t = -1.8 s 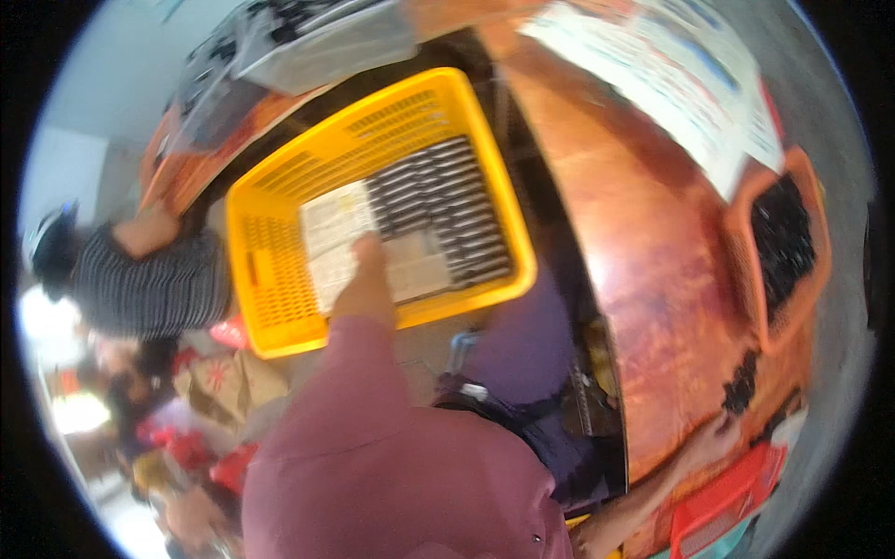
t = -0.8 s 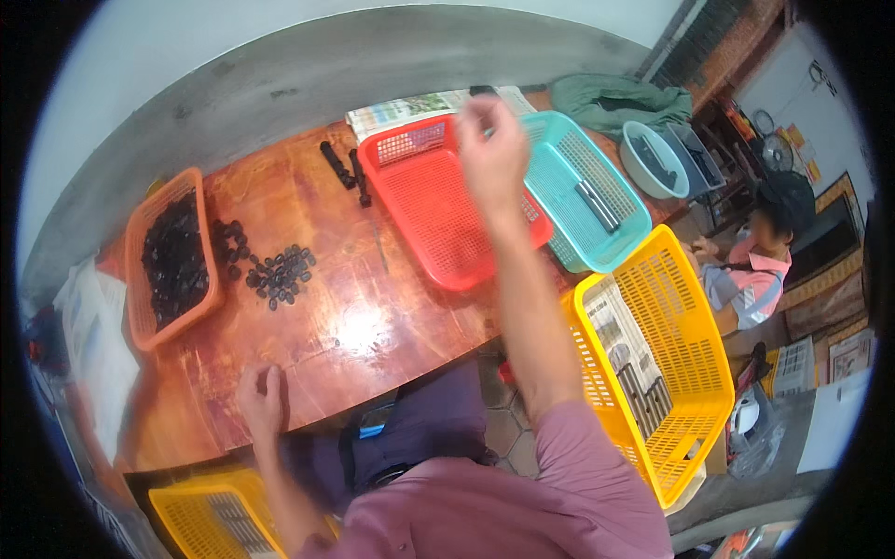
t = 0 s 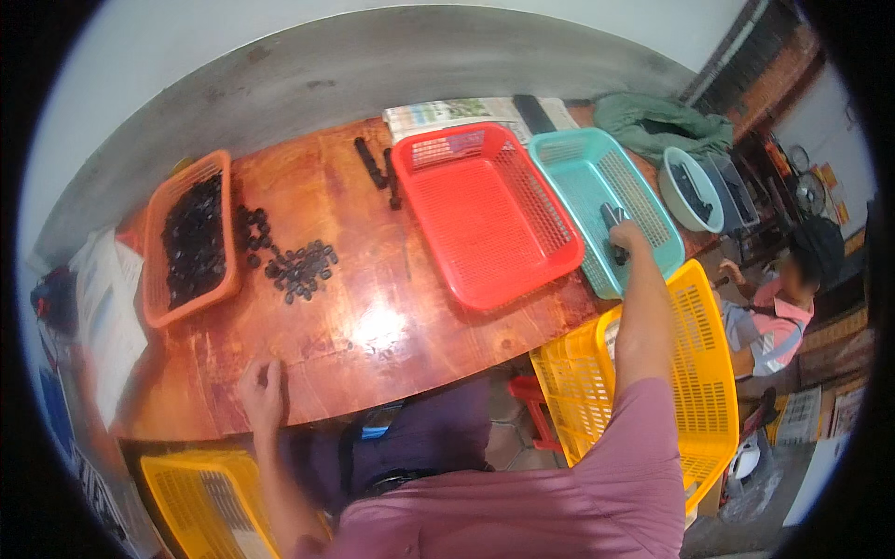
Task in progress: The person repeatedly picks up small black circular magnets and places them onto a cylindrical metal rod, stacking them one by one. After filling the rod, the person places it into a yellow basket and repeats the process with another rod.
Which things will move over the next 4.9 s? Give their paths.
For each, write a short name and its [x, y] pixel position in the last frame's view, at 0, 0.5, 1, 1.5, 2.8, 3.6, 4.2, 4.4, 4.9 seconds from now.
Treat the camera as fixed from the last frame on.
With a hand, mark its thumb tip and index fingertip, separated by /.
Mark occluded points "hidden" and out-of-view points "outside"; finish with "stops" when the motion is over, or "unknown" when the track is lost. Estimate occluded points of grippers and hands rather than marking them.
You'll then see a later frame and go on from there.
grey metal tube with black tip: [613, 231] [506, 199] [381, 224] [297, 300] [303, 302] [304, 304] [295, 306] stops
grey metal tube with black tip: [622, 228] [516, 193] [489, 226] [449, 276] hidden hidden hidden hidden hidden
left hand: [274, 364]/[274, 365] [279, 363]/[278, 361] [283, 354]/[282, 346] [297, 297]/[300, 277] [301, 296]/[304, 277] [301, 300]/[305, 279] [291, 298]/[295, 279] stops
right hand: [614, 236]/[617, 234] [511, 217]/[517, 202] [376, 254]/[384, 241] [322, 303]/[321, 282] [343, 281]/[340, 271] [342, 284]/[338, 278] [337, 299]/[333, 290] [344, 293]/[342, 284] [346, 297]/[350, 281]

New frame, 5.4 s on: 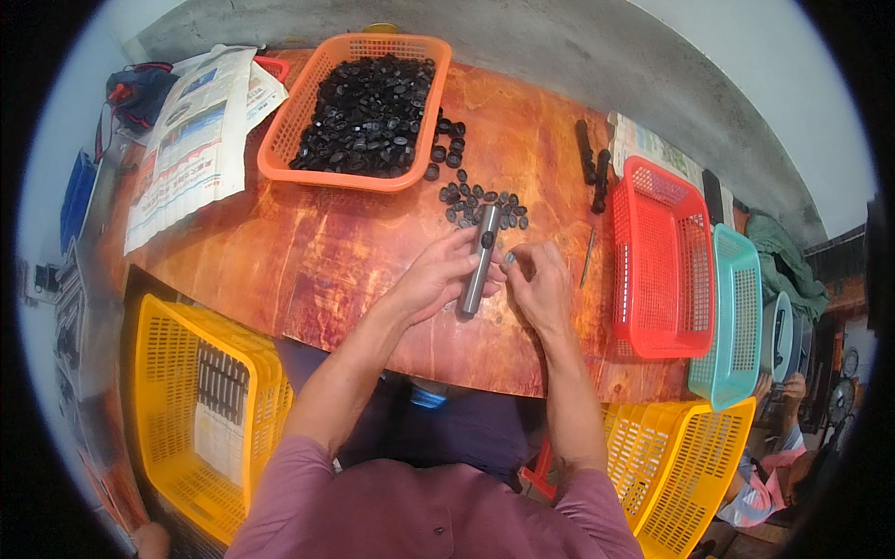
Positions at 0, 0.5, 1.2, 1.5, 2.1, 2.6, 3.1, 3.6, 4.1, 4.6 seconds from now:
grey metal tube with black tip: [480, 260] [488, 276] [477, 287] [474, 291] [476, 311] [486, 315] [479, 311] [451, 284] [459, 291] [463, 295]
small black oval piece: [509, 259] [504, 258] hidden hidden hidden [502, 292] [490, 295] hidden hidden hidden
left hand: [480, 254]/[490, 231] [491, 271]/[503, 244] [480, 258]/[497, 274] [473, 254]/[494, 273] [492, 273]/[500, 297] [498, 287]/[506, 309] [488, 297]/[494, 310] [450, 302]/[456, 274] [456, 305]/[459, 281] [458, 309]/[465, 284]
right hand: [511, 264]/[523, 251] [504, 270]/[516, 251] [493, 272]/[497, 258] [501, 269]/[507, 252] [499, 268]/[504, 256] [516, 260]/[509, 262] [506, 265]/[501, 261] [482, 282]/[479, 267] [485, 298]/[484, 282] [490, 297]/[493, 287]

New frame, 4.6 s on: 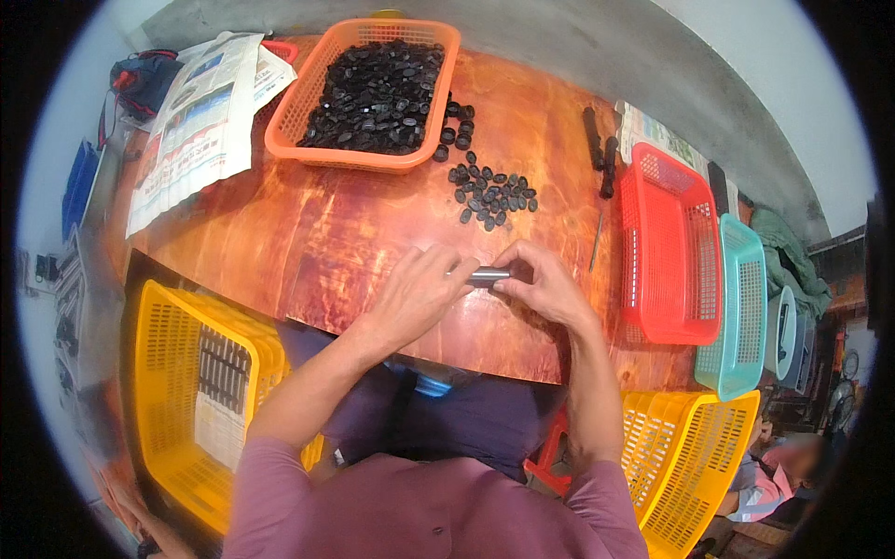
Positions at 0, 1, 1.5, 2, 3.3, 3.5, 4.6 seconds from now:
grey metal tube with black tip: [471, 277] [472, 287] [449, 273] [425, 259] [459, 262] [463, 274] [496, 395]
left hand: [466, 290]/[474, 265] [466, 299]/[471, 273] [464, 301]/[471, 280] [430, 262]/[441, 255] [493, 269]/[488, 232] [514, 268]/[503, 246] [537, 419]/[501, 413]
right hand: [498, 279]/[502, 269] [481, 237]/[489, 240] [479, 244]/[489, 247] [520, 218]/[511, 236] [452, 280]/[450, 249] [453, 291]/[455, 255] [446, 341]/[452, 301]

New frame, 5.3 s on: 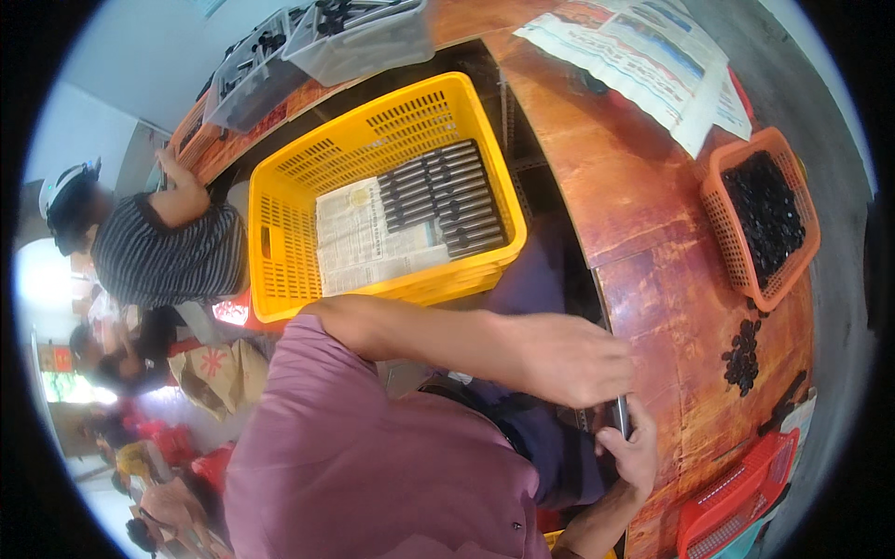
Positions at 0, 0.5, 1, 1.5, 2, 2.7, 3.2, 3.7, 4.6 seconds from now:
grey metal tube with black tip: [620, 412] [388, 200] [414, 234] [412, 236] [410, 234] [409, 237] hidden hidden hidden
left hand: [591, 386]/[604, 379] [372, 216]/[373, 206] [392, 247]/[393, 237] [392, 249]/[383, 246] [390, 245]/[382, 245] [373, 211]/[361, 206] [554, 216]/[561, 199] [707, 320]/[716, 311] [722, 334]/[737, 313]
right hand: [604, 428]/[607, 412] [694, 388]/[688, 389] [693, 381]/[689, 387] [693, 377]/[689, 386] [695, 380]/[687, 384] [690, 379]/[684, 383] [670, 374]/[674, 370] [732, 499]/[739, 496] [752, 454]/[762, 422]

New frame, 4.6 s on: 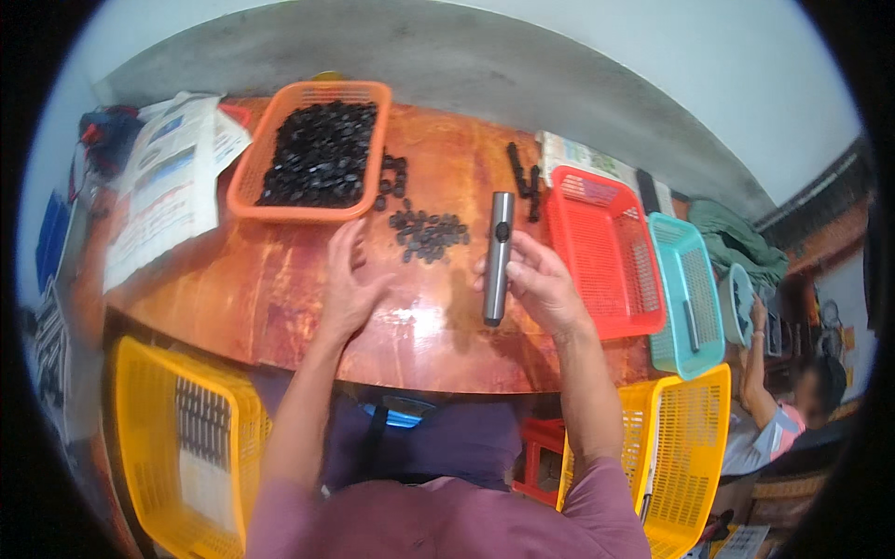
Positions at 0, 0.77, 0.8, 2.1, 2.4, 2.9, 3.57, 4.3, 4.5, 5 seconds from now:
grey metal tube with black tip: [498, 259] [391, 271] [392, 272] [410, 283] [408, 285] [390, 292] [400, 293] [408, 305] [407, 300] [414, 300]
small black oval piece: hidden hidden hidden [418, 266] [417, 267] hidden hidden [419, 285] [417, 284] hidden
left hand: [377, 259]/[372, 231] [390, 257]/[406, 246] [390, 257]/[406, 246] [414, 280]/[419, 246] [410, 273]/[420, 252] [389, 257]/[412, 268] [403, 259]/[425, 267] [417, 281]/[431, 288] [414, 286]/[425, 294] [421, 314]/[421, 290]
right hand: [509, 262]/[490, 236] [475, 248]/[475, 240] [476, 247]/[478, 237] [427, 276]/[429, 260] [423, 279]/[425, 261] [434, 269]/[436, 252] [432, 268]/[429, 259] [438, 265]/[430, 256] [440, 266]/[430, 258] [452, 292]/[445, 283]

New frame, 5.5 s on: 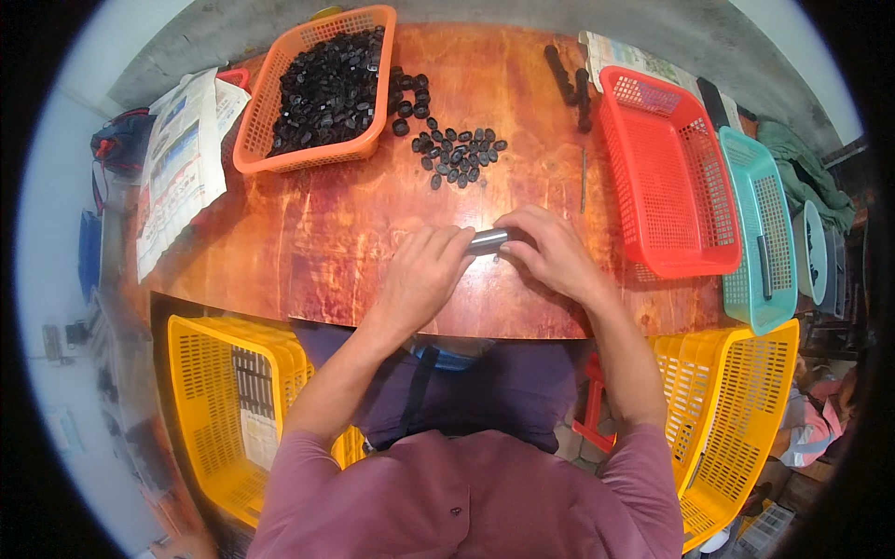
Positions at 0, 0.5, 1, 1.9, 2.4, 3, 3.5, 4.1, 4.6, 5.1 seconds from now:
grey metal tube with black tip: [468, 245] [475, 248] [475, 249] [477, 262] [451, 228] [446, 252] [444, 262] [445, 265] [450, 235] [461, 239]
left hand: [470, 257]/[470, 233] [470, 264]/[472, 237] [472, 265]/[471, 237] [471, 277]/[472, 247] [457, 235]/[459, 221] [455, 229]/[466, 229] [447, 225]/[469, 243] [449, 223]/[469, 247] [457, 242]/[453, 232] [464, 256]/[461, 231]
right hand: [509, 248]/[505, 228] [505, 246]/[503, 233] [474, 195]/[485, 197] [479, 204]/[487, 207] [486, 194]/[483, 182] [456, 219]/[443, 198] [462, 202]/[443, 202] [459, 205]/[446, 202] [467, 198]/[456, 196] [495, 230]/[491, 223]

